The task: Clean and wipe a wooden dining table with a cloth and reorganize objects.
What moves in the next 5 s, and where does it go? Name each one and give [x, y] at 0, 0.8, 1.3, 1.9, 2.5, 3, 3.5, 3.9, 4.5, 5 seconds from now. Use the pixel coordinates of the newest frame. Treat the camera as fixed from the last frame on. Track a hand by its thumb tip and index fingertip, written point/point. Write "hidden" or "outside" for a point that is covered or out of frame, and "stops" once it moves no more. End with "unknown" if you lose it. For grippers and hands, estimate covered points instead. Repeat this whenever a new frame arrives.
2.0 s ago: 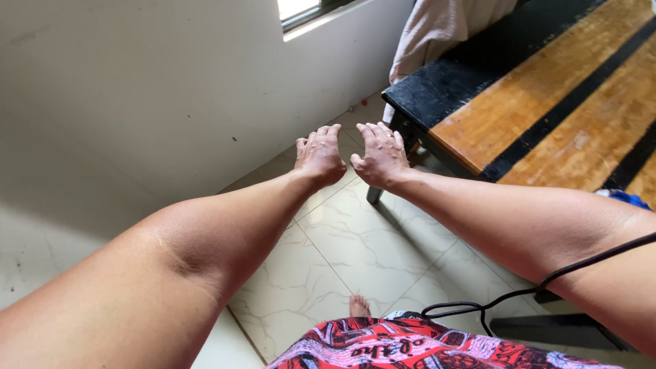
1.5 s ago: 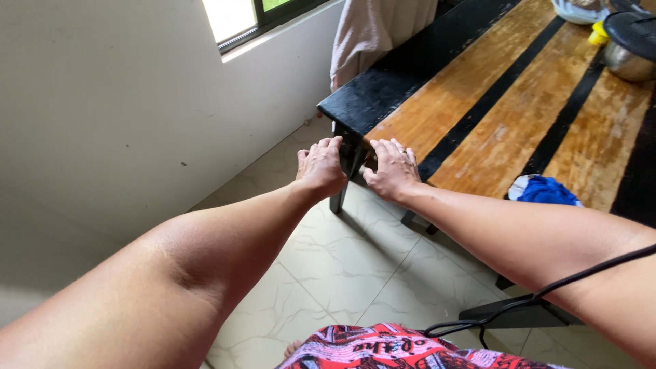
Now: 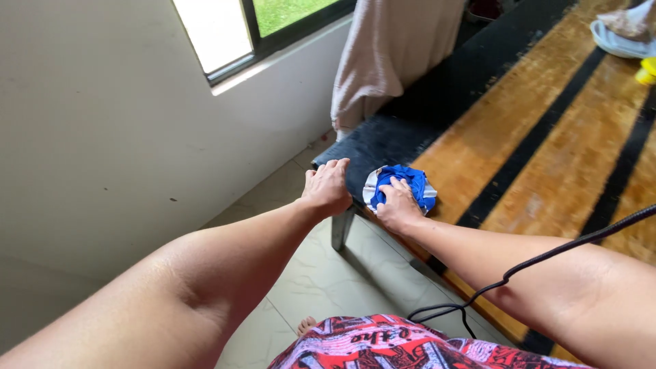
blue and white round cloth: [400, 190] [391, 53] stops
left hand: [341, 191]/[345, 160] [262, 116]/[268, 89] [279, 48]/[289, 25] [356, 59]/[364, 52] [374, 44]/[388, 46] [373, 62]/[383, 64] [371, 62]/[383, 64] [372, 58]/[383, 60] [370, 61]/[382, 63] [360, 78]/[365, 86]
right hand: [380, 202]/[379, 187] [312, 112]/[320, 93] [308, 56]/[321, 39] [345, 66]/[357, 65] [371, 64]/[389, 68] [364, 77]/[370, 85] [361, 76]/[368, 82] [365, 75]/[369, 82] [365, 73]/[366, 81] [354, 111]/[351, 119]

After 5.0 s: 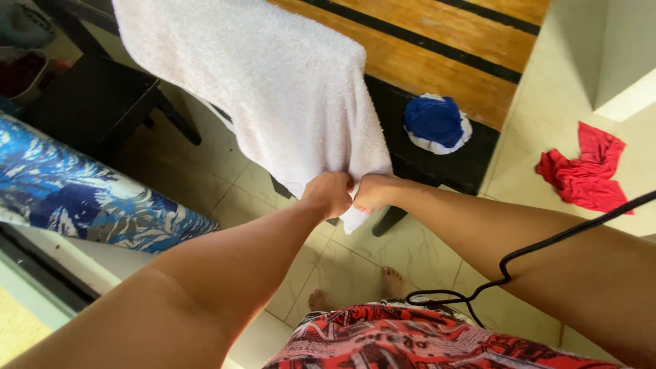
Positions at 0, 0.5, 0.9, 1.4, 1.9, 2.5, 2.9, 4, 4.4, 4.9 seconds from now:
blue and white round cloth: [437, 123] [437, 123] [437, 123] [437, 123] [437, 123] [437, 123] [428, 113] [322, 204] [220, 161] [147, 124]
left hand: [343, 198]/[348, 192] [386, 179]/[396, 153] [394, 172]/[401, 151] [400, 172]/[406, 143] [394, 163]/[393, 133] [392, 145]/[394, 116] [393, 145]/[394, 118] [331, 188]/[327, 176] [224, 174]/[224, 171] [153, 138]/[153, 129]
right hand: [362, 208]/[367, 211] [389, 171]/[394, 156] [400, 168]/[406, 153] [417, 167]/[419, 158] [403, 164]/[405, 155] [409, 149]/[409, 141] [416, 145]/[421, 124] [338, 200]/[343, 192] [242, 183]/[232, 152] [166, 129]/[153, 95]

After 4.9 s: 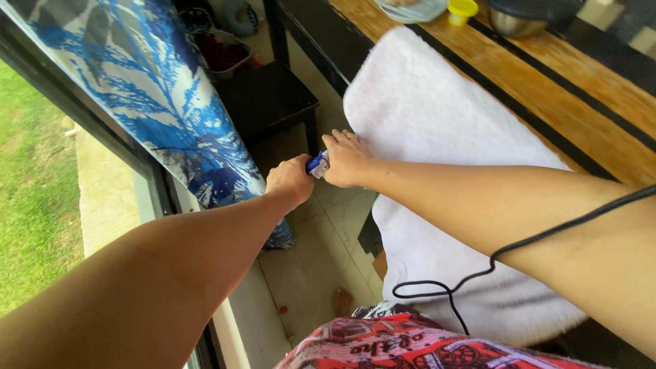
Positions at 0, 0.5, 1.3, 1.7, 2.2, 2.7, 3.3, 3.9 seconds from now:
blue and white round cloth: [317, 164] [290, 99] [269, 52] [280, 23] outside [370, 30] [382, 3] outside
left hand: [310, 172]/[313, 163] [284, 115]/[285, 107] [272, 77]/[272, 77] [286, 51]/[285, 52] [335, 31]/[336, 31] [381, 75]/[391, 71] [382, 64]/[405, 55] [332, 19]/[345, 11]
right hand: [324, 169]/[329, 133] [298, 113]/[301, 91] [293, 79]/[300, 58] [322, 62]/[330, 40] [363, 59]/[378, 42] [417, 75]/[434, 61] [412, 69]/[421, 62] [370, 45]/[385, 39]

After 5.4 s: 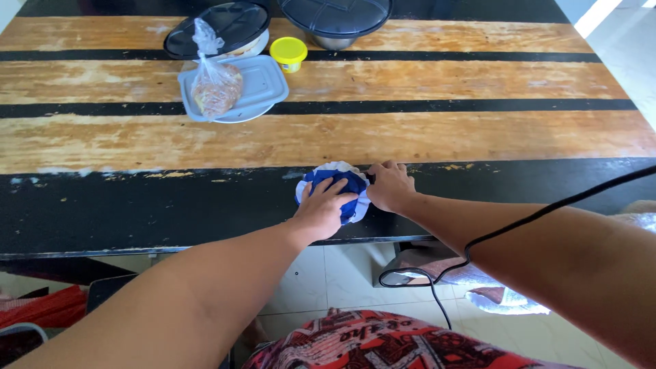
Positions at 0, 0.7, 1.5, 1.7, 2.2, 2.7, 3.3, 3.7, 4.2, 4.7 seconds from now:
blue and white round cloth: [333, 193] [168, 189] [206, 170] [295, 172] [360, 158] [436, 130] [363, 144] [299, 165] [230, 181] [147, 173]
left hand: [339, 215]/[355, 197] [185, 207]/[198, 184] [227, 190]/[233, 168] [309, 193]/[319, 172] [322, 178]/[327, 150] [308, 195]/[313, 171] [289, 183]/[295, 158] [266, 183]/[273, 158] [238, 180]/[248, 171] [168, 179]/[154, 160]
right hand: [372, 189]/[370, 172] [286, 196]/[293, 177] [315, 188]/[321, 169] [336, 187]/[334, 168] [356, 184]/[348, 163] [420, 146]/[424, 126] [350, 168]/[353, 145] [290, 194]/[291, 170] [241, 211]/[231, 197] [255, 188]/[252, 182]

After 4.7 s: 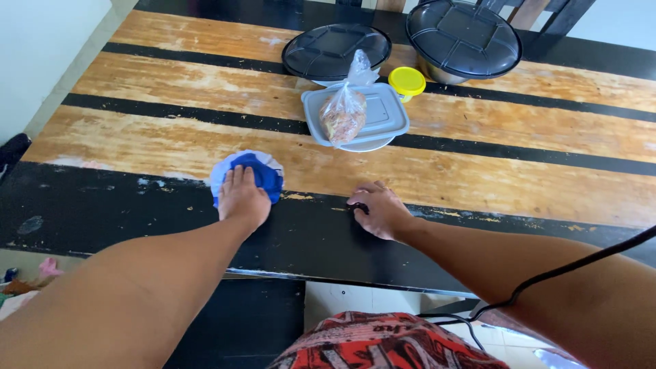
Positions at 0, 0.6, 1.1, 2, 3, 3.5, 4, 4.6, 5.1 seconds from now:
blue and white round cloth: [247, 179] [381, 195] [438, 228] [293, 194] [188, 137] [233, 161] stops
white dish with gray lid and bag of food on top: [355, 116] [355, 116] [355, 116] [355, 116] [355, 116] [355, 116] [340, 127] [376, 150] [454, 160]
left hand: [264, 187]/[251, 166] [376, 206]/[370, 181] [420, 243]/[425, 217] [303, 208]/[299, 181] [207, 155]/[200, 129] [280, 142]/[277, 140] [289, 159]/[289, 153] [329, 162]/[328, 160] [409, 163]/[409, 161]
right hand: [357, 212]/[351, 204] [443, 210]/[435, 197] [471, 221]/[469, 207] [369, 215]/[367, 190] [305, 200]/[315, 156] [339, 182]/[348, 178] [378, 143]/[376, 147] [412, 163]/[413, 167] [487, 179]/[487, 182]

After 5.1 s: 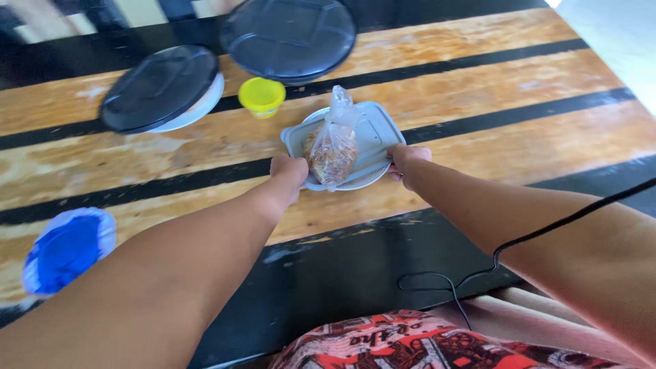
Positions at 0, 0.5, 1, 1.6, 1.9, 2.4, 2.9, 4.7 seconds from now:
white dish with gray lid and bag of food on top: [343, 147] [422, 133] [442, 134] [458, 137] stops
metal bowl with large black lid: [288, 37] [288, 37] [288, 37] [288, 37] [288, 37] [288, 37] [284, 9] [381, 6]
left hand: [303, 163]/[305, 159] [384, 145]/[380, 145] [405, 141]/[400, 139] [291, 106]/[292, 99] [243, 74]/[245, 74] [244, 43]/[239, 48] [244, 28]/[244, 31] [331, 0]/[332, 4]
right hand: [387, 153]/[389, 156] [470, 145]/[472, 148] [490, 145]/[492, 148] [445, 32]/[465, 18] [373, 41]/[388, 33] [343, 50]/[363, 57] [326, 27]/[332, 37] [420, 5]/[414, 8]

